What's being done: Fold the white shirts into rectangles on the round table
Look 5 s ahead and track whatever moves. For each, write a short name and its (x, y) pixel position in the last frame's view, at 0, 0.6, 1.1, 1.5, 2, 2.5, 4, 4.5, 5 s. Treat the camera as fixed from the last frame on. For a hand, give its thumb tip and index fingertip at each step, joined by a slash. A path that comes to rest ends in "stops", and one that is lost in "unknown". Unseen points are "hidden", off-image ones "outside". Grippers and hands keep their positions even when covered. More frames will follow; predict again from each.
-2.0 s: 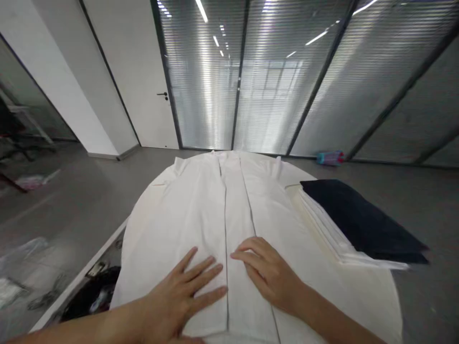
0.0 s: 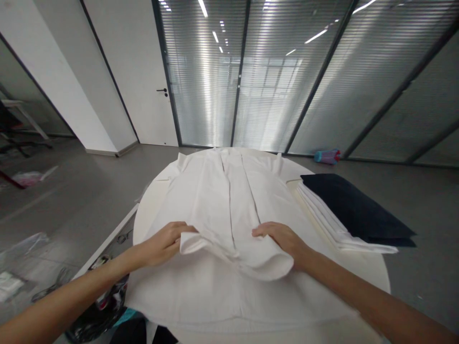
white shirt: (231, 212) (226, 197) (227, 194) (228, 193) (228, 193) (230, 193) (243, 209) (252, 220) (250, 237)
left hand: (194, 238)/(201, 242) (204, 196)/(202, 205) (208, 197)/(203, 200) (225, 207)/(224, 193) (222, 207)/(223, 193) (207, 214)/(214, 211) unknown
right hand: (264, 237)/(256, 237) (250, 202)/(252, 208) (256, 205)/(255, 188) (228, 204)/(231, 190) (235, 204)/(238, 191) (239, 232)/(248, 245) (297, 218)/(301, 208) (248, 151)/(251, 147) (241, 182)/(232, 177)

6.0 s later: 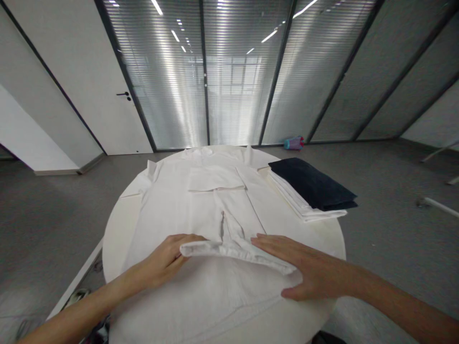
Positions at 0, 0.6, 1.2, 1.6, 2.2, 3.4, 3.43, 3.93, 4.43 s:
white shirt: (227, 210) (221, 197) (221, 197) (219, 194) (219, 194) (220, 197) stops
left hand: (193, 253)/(209, 245) (201, 190)/(202, 201) (193, 207)/(187, 184) (218, 220)/(220, 198) (217, 221)/(218, 200) (193, 180)/(188, 180) (193, 181)/(189, 180) (199, 187)/(195, 179) unknown
right hand: (288, 297)/(254, 245) (250, 203)/(251, 207) (250, 201)/(249, 195) (223, 219)/(218, 196) (230, 227)/(225, 199) (246, 186)/(243, 181) (245, 185)/(243, 180) (241, 184)/(239, 177) (238, 185)/(238, 176)

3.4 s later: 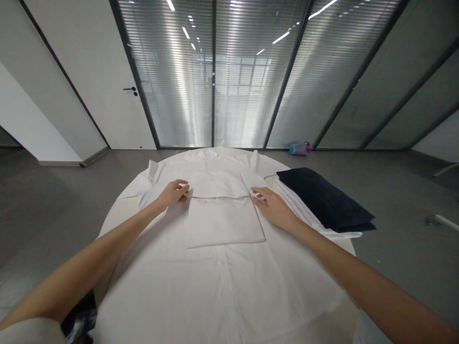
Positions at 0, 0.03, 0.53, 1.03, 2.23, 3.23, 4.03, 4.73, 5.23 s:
white shirt: (223, 205) (223, 205) (222, 206) (223, 206) (221, 194) (230, 205) (220, 217) stops
right hand: (251, 196)/(248, 190) (250, 194)/(248, 189) (246, 192)/(244, 184) (243, 193)/(243, 183) (213, 167)/(216, 164) (219, 190)/(226, 183) (239, 233)/(230, 227) (244, 217)/(234, 212) (233, 222)/(235, 199)

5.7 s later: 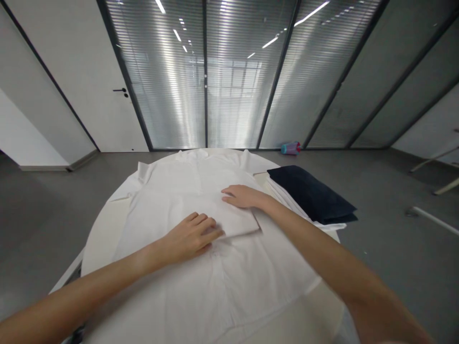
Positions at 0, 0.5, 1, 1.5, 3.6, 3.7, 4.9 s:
white shirt: (222, 216) (238, 207) (328, 188) (323, 203) (306, 185) stops
white shirt: (214, 263) (214, 263) (214, 263) (214, 263) hidden (201, 224) (198, 225)
left hand: (210, 241)/(222, 233) (221, 205)/(228, 208) (299, 179)/(306, 183) (305, 185)/(307, 172) unknown
right hand: (223, 199)/(221, 194) (246, 188)/(247, 190) unknown

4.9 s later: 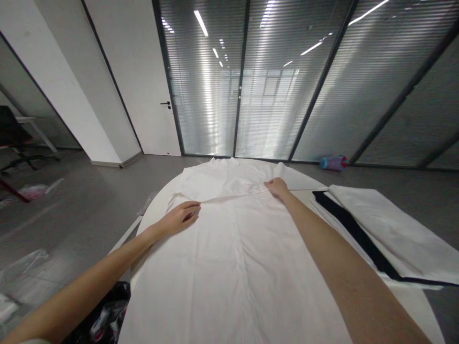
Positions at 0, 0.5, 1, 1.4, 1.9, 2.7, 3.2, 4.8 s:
white shirt: (231, 241) (232, 237) (235, 237) (234, 233) (238, 232) (235, 235) (224, 232) (238, 231)
left hand: (198, 215)/(203, 209) (200, 198)/(201, 196) (198, 203)/(199, 200) (198, 177)/(196, 174) (205, 179)/(202, 176) (209, 186)/(206, 183) (195, 205)/(198, 195) unknown

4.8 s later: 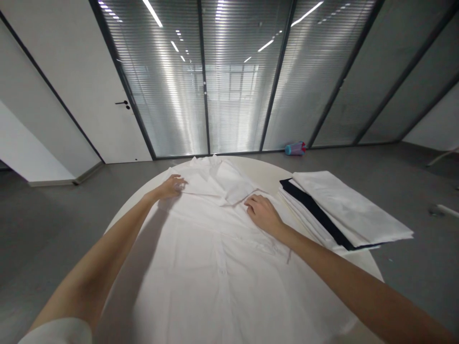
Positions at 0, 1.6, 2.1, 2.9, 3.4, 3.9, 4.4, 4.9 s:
right hand: (250, 206)/(244, 206) (241, 182)/(242, 177) (234, 173)/(239, 166) (231, 162)/(233, 162) (214, 160)/(217, 157) (219, 165)/(217, 164) (189, 177)/(195, 169) (210, 168)/(217, 163)

